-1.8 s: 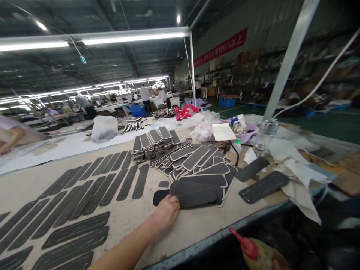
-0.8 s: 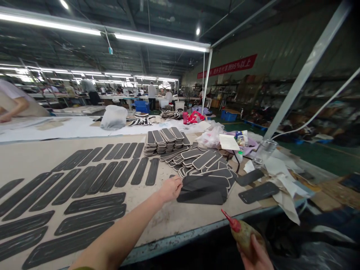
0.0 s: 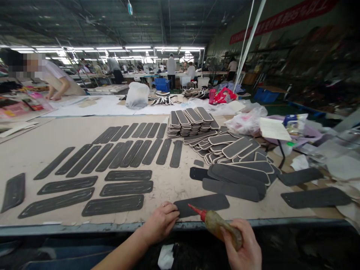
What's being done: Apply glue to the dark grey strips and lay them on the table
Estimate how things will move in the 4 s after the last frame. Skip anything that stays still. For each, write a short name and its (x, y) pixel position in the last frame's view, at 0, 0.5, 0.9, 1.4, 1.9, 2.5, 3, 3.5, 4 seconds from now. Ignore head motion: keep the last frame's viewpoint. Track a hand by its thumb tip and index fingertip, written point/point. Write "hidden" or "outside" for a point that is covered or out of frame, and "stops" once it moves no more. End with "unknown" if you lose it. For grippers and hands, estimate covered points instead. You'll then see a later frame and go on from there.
glue bottle with red nozzle: (218, 226) (196, 220) (214, 220) (244, 216) (228, 222) (233, 224) (199, 225) (221, 229) (230, 227)
left hand: (177, 217)/(183, 216) (176, 218)/(181, 220) (176, 218)/(182, 219) (176, 217)/(181, 218) (175, 218)/(180, 218) (174, 218)/(179, 217) (175, 218)/(179, 219) (175, 218)/(180, 217) (176, 216)/(177, 222)
right hand: (227, 229)/(229, 229) (205, 224)/(202, 224) (221, 224)/(219, 223) (251, 222)/(253, 222) (237, 227)/(238, 226) (240, 228)/(242, 230) (208, 229)/(206, 229) (231, 236)/(230, 235) (238, 232)/(238, 232)

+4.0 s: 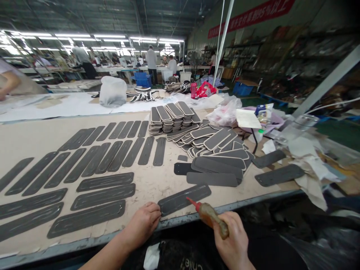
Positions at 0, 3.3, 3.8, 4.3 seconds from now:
glue bottle with red nozzle: (210, 216) hidden hidden (231, 213)
dark grey strip: (184, 200) outside outside hidden
left hand: (160, 216)/(161, 222) outside outside unknown

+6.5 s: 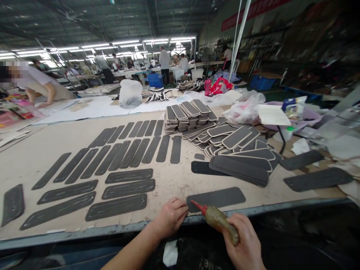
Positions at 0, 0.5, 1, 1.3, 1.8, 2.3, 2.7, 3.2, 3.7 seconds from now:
glue bottle with red nozzle: (218, 221) (213, 218) (248, 215) (263, 212) (250, 221) (215, 222) (225, 230) (271, 221) (240, 220)
right hand: (227, 226)/(227, 222) (223, 223)/(220, 223) (256, 221)/(256, 219) (270, 218)/(273, 216) (256, 225)/(262, 224) (225, 227)/(224, 224) (234, 235)/(233, 233) (279, 226)/(285, 225) (246, 226)/(245, 224)

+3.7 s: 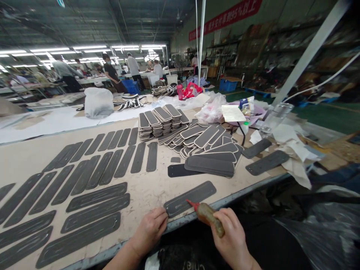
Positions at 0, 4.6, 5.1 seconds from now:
left hand: (166, 218)/(170, 219) (199, 167)/(199, 168) (189, 180)/(187, 183)

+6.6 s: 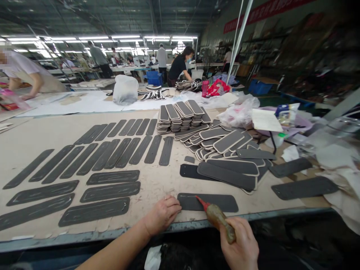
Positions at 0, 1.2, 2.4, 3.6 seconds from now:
glue bottle with red nozzle: (218, 219) (205, 220) (270, 245) (245, 231)
right hand: (223, 222)/(224, 222) (212, 222)/(214, 222) (275, 248)/(283, 253) (252, 236)/(255, 238)

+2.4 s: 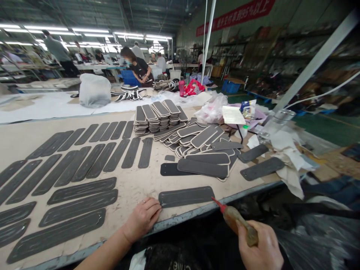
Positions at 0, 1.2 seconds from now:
glue bottle with red nozzle: (236, 221) (217, 214)
right hand: (240, 223)/(246, 225) (223, 217)/(225, 218)

